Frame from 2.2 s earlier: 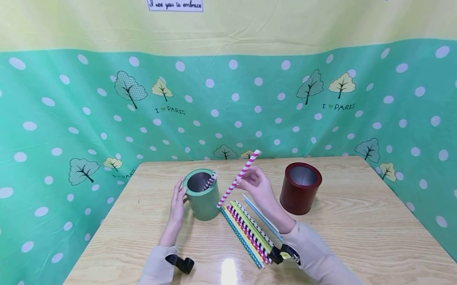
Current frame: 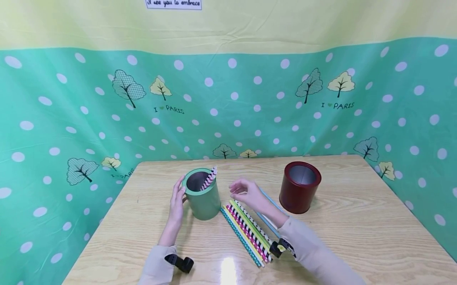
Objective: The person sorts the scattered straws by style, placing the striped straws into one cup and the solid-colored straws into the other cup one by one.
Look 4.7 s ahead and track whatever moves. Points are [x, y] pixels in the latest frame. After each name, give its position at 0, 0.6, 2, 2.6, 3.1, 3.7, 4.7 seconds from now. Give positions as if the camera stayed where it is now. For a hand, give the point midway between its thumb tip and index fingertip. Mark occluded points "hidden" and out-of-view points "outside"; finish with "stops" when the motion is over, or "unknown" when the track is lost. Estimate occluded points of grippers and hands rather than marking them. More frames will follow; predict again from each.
white straw with dark dots: [255, 224] [255, 224] [256, 224] [257, 224] [258, 224] [258, 222] [245, 202]
right hand: [228, 192] [238, 204] [244, 215] [245, 218] [246, 219] [246, 217] [241, 192]

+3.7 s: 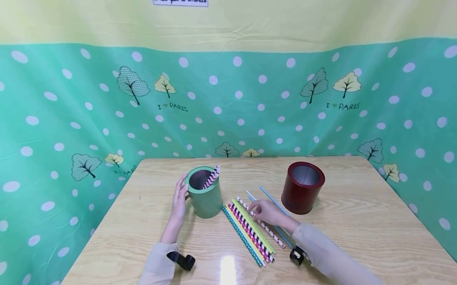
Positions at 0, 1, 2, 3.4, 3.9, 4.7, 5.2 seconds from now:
white straw with dark dots: [261, 222] [248, 201] [236, 182] [220, 172] [208, 174] stops
right hand: [248, 216] [243, 192] [236, 178] [219, 171] [226, 177] [236, 198] [238, 205]

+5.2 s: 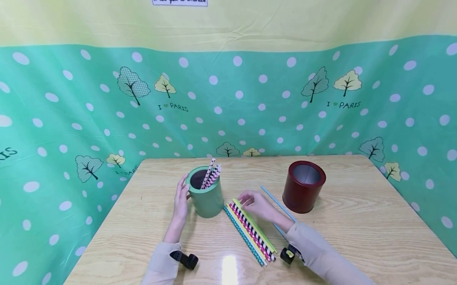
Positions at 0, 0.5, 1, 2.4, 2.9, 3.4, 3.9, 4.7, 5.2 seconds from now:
solid yellow straw: [253, 225] [253, 225] [253, 225] [254, 225] [255, 225] [256, 225] [258, 223] [256, 219] [253, 211]
solid green straw: [256, 226] [256, 226] [257, 225] [260, 223] [266, 221] stops
right hand: [238, 205] [241, 210] [242, 215] [243, 218] [243, 221] [243, 222] [246, 217] [246, 210] [245, 203]

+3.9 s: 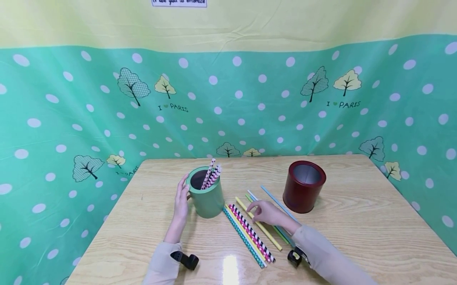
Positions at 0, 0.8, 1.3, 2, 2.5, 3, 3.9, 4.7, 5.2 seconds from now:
solid yellow straw: [258, 223] [256, 218] [253, 211] [247, 202] [243, 194] [242, 184] [236, 169] [225, 168] [217, 175]
right hand: [246, 217] [246, 210] [246, 203] [243, 196] [241, 191] [239, 182] [235, 169] [223, 168] [219, 170]

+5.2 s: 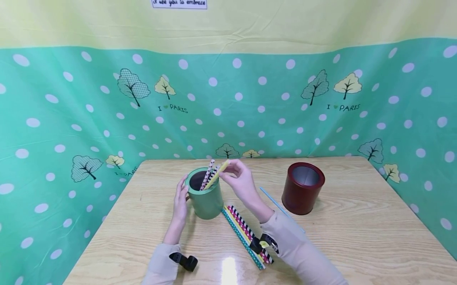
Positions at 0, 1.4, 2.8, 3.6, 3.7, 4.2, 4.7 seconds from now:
right hand: [218, 171] [231, 208] [240, 223] stops

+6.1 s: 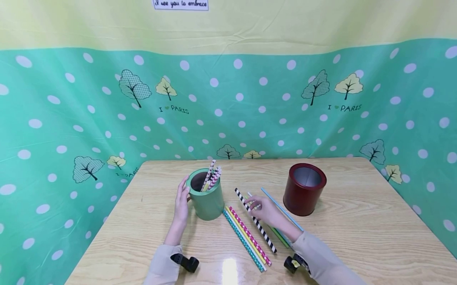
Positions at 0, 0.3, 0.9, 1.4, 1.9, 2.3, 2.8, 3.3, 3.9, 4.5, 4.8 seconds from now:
black and white striped straw: [256, 221] [254, 216] [249, 205] [244, 194] [238, 183] [233, 176] [222, 172] [215, 173] [211, 174] [212, 180] [213, 180]
right hand: [244, 209] [244, 204] [243, 194] [241, 186] [238, 178] [233, 173] [222, 171] [214, 172] [209, 173] [213, 176] [221, 182]

